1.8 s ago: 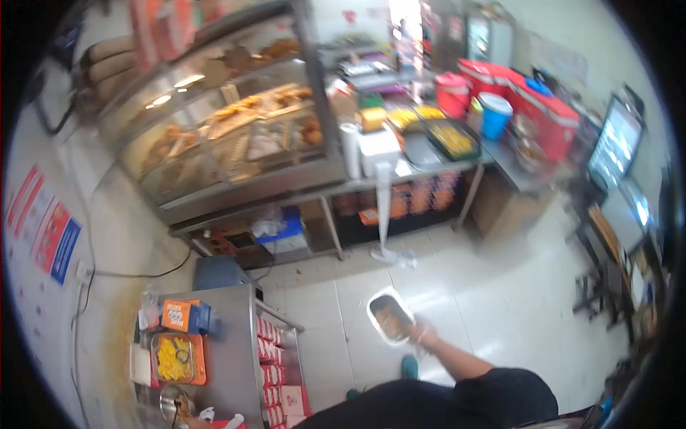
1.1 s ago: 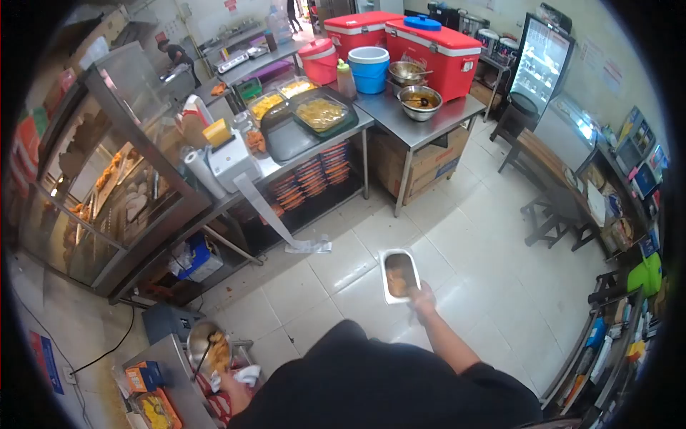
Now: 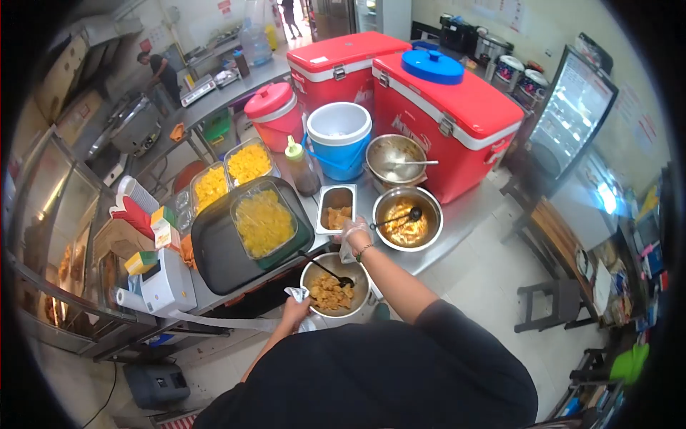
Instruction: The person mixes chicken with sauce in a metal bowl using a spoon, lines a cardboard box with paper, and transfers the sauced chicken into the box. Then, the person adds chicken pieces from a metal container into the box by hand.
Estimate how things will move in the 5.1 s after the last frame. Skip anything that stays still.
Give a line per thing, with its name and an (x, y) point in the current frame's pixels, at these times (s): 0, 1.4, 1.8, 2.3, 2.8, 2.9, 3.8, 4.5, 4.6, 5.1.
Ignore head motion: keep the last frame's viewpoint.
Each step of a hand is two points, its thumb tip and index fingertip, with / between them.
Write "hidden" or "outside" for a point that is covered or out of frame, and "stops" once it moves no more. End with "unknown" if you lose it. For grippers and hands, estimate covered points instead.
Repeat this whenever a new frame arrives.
small rectangular metal pan of chicken: (337, 209) (348, 189) stops
round metal bowl of chicken: (334, 285) (350, 244) stops
black long-handled spoon: (327, 270) (343, 232) stops
white paper receipt: (298, 295) (309, 282) (301, 289) (298, 297) (297, 309) (297, 308) (289, 282) (412, 167) (423, 171) (305, 146)
sauce-streaked metal bowl with silver spoon: (396, 161) (429, 104) (472, 83) stops
plastic bag of orange sauce: hidden (396, 164) (396, 164) (396, 164) (394, 158) (394, 156) (389, 135) (407, 177) (413, 178) (376, 207)
left hand: (308, 299)/(310, 302) (317, 272)/(317, 274) (309, 277)/(308, 280) (304, 284)/(304, 289) (302, 297)/(302, 301) (302, 296)/(302, 299) (298, 274)/(293, 275) (397, 174)/(398, 164) (402, 176)/(406, 166) (323, 158)/(314, 151)
right hand: (344, 223)/(347, 220) (465, 105)/(460, 104) (500, 92)/(500, 95) (413, 167)/(407, 164) (409, 150)/(404, 147) (410, 149)/(406, 146) (405, 126)/(401, 121) (422, 175)/(421, 160) (427, 180)/(430, 164) (402, 220)/(402, 209)

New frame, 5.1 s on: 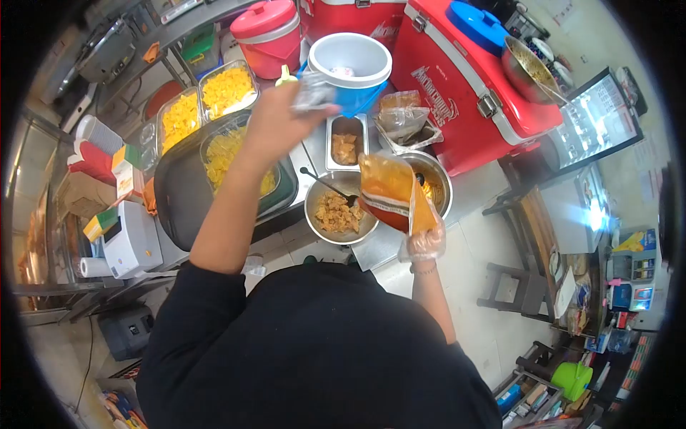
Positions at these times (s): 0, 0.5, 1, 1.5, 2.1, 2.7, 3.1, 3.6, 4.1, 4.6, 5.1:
black long-handled spoon: (331, 188) (328, 189) (323, 200) (320, 204) (318, 207) (318, 206) (317, 207) (304, 204) (308, 206) (309, 211) (307, 212)
white paper receipt: (313, 94) (294, 167) (266, 185) (270, 190) (274, 191) (271, 192) (271, 192) (271, 211) (269, 200) (275, 207) (274, 208)
plastic bag of orange sauce: (394, 194) (411, 231) (382, 229) (369, 227) (374, 227) (375, 227) (373, 227) (384, 231) (381, 232) (378, 225) (379, 223)
left hand: (338, 118)/(324, 103) (290, 178)/(292, 170) (275, 195)/(276, 196) (275, 199)/(277, 199) (276, 202)/(279, 201) (277, 201)/(279, 200) (276, 203)/(278, 200) (274, 214)/(271, 203) (272, 209)/(272, 202) (280, 218)/(279, 211) (279, 214)/(281, 213)
right hand: (419, 213)/(420, 196) (433, 255)/(435, 244) (413, 245)/(405, 229) (402, 241)/(392, 221) (410, 239)/(398, 221) (409, 241)/(397, 222) (398, 241)/(393, 221) (409, 249)/(407, 233) (412, 246)/(403, 227) (405, 235)/(398, 216) (401, 229)/(396, 213)

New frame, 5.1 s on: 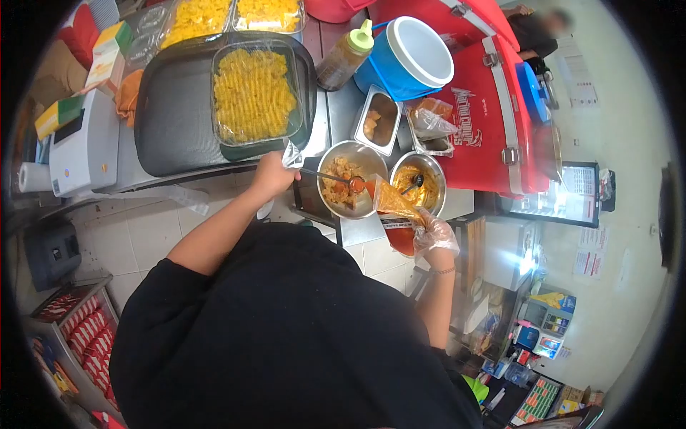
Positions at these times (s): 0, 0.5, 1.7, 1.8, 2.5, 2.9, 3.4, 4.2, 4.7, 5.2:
black long-handled spoon: (334, 178) (335, 177) (361, 179) stops
white paper receipt: (292, 158) (287, 156) (423, 182) (458, 182) (540, 230) (521, 245) (509, 274) (490, 310) (458, 333) (446, 299)
plastic bag of orange sauce: (399, 213) (396, 211) (446, 180) (450, 169) (423, 127) (441, 134) (434, 149) stops
plastic bag of brown soy garlic sauce: (433, 120) (433, 120) (433, 120) (433, 120) (433, 120) (433, 120) (428, 120) (427, 119) (468, 132) (518, 145)
left hand: (296, 167)/(297, 167) (294, 167)/(295, 167) (435, 177)/(441, 164) (469, 176)/(479, 166) (611, 277)/(600, 271) (576, 307)/(565, 300) (547, 351)/(534, 342) (503, 403)/(489, 391) (495, 425)/(472, 414) (453, 388)/(432, 363)
right hand: (417, 226)/(416, 210) (417, 223)/(415, 209) (463, 196)/(461, 185) (471, 181)/(467, 171) (442, 136)/(443, 123) (464, 137)/(461, 130) (445, 124)/(446, 116) (438, 128)/(437, 123) (497, 128)/(500, 122) (524, 135)/(533, 129)

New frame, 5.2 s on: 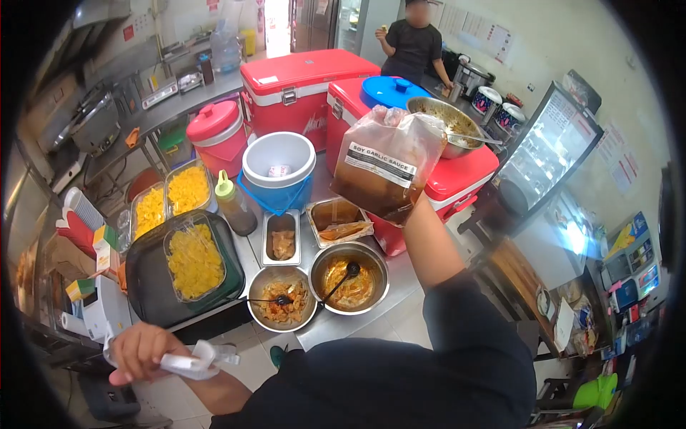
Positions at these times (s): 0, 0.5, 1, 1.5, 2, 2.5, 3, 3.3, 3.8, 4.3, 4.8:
white paper receipt: (193, 361) (318, 264) (379, 321) (312, 297) (274, 281) (291, 270) (289, 276) (292, 285) (257, 285) (251, 271) (244, 273)
plastic bag of brown soy garlic sauce: (386, 163) (342, 228) (407, 329) (396, 343) (383, 298) (415, 281) (416, 281) (390, 245) (341, 225) (281, 227) (271, 225)
black long-handled spoon: (340, 283) (340, 283) (340, 283) (340, 280) (320, 267) (319, 285) (324, 285) (323, 286) (294, 276) (276, 251) (270, 253)
left hand: (118, 379)/(133, 375) (348, 274)/(333, 255) (377, 333)/(368, 326) (325, 304)/(307, 300) (292, 287)/(289, 292) (305, 281)/(291, 270) (299, 289)/(292, 293) (305, 299)/(299, 295) (268, 297)/(270, 292) (259, 278)/(258, 275) (252, 279)/(255, 277)
right hand: (363, 152)/(368, 137) (355, 203)/(359, 190) (411, 323)/(399, 303) (413, 348)/(404, 338) (390, 322)/(398, 301) (411, 300)/(419, 287) (418, 295)/(421, 290) (396, 260)/(398, 257) (358, 233)/(356, 227) (298, 219)/(296, 209) (287, 215)/(284, 205)

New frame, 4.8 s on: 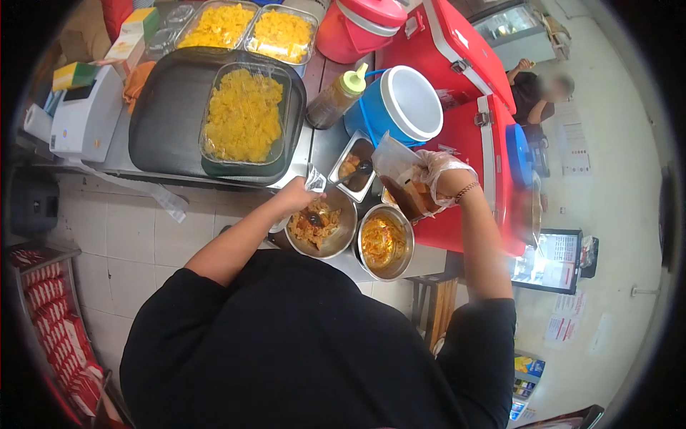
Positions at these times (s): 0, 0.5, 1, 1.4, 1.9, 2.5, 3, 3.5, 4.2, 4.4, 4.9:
white paper receipt: (315, 180) (316, 182) (314, 183) (315, 185) (315, 186) (311, 187) (325, 186) (281, 164) (313, 176) stops
plastic bag of brown soy garlic sauce: (405, 178) (406, 175) (412, 178) (413, 178) (410, 180) (408, 195) (395, 209) (402, 208) (397, 201) (396, 193) (391, 179)
right hand: (418, 180)/(419, 167) (418, 181)/(418, 161) (426, 183)/(421, 163) (430, 184)/(424, 162) (428, 181)/(422, 165) (423, 193)/(416, 178) (407, 217)/(407, 204) (414, 217)/(415, 206) (409, 198)/(406, 188) (408, 185)/(406, 178) (401, 167)/(398, 160)

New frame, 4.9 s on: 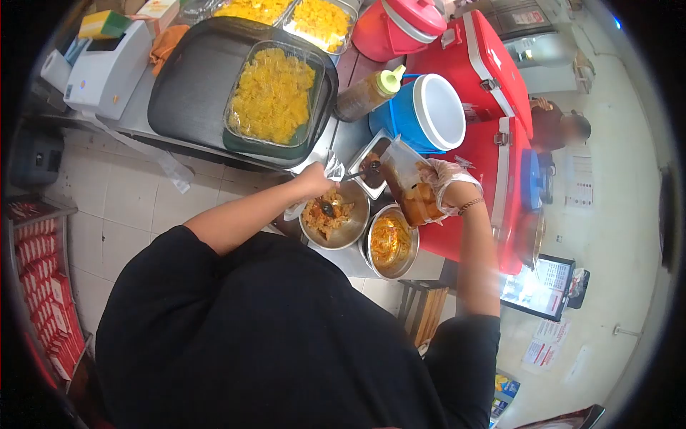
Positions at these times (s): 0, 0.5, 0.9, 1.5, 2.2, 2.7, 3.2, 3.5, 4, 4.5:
white paper receipt: (333, 167) (336, 172) (335, 174) (337, 177) (333, 182) (332, 188) (332, 181) (347, 180) (336, 178) (367, 183)
plastic bag of brown soy garlic sauce: (413, 182) (431, 187) (449, 186) (463, 193) (453, 197) (453, 193) (419, 205) (444, 213) (424, 188) (415, 185)
black long-handled spoon: (359, 173) (361, 176) (362, 177) (363, 179) (361, 179) (361, 179) (359, 171) (363, 169) (350, 162) (366, 175)
left hand: (336, 185)/(332, 179) (341, 190)/(337, 184) (342, 191)/(338, 186) (345, 194)/(338, 189) (342, 197)/(332, 190) (342, 200)/(339, 196) (345, 196)/(343, 189) (360, 193)/(359, 193) (349, 191)/(343, 189) (374, 197)/(368, 186)
right hand: (426, 172)/(422, 165) (443, 176)/(442, 169) (464, 172)/(462, 168) (476, 179)/(473, 175) (464, 175)/(466, 178) (466, 179)/(465, 170) (429, 209)/(426, 201) (449, 222)/(449, 215) (433, 193)/(434, 189) (390, 213)/(386, 212)

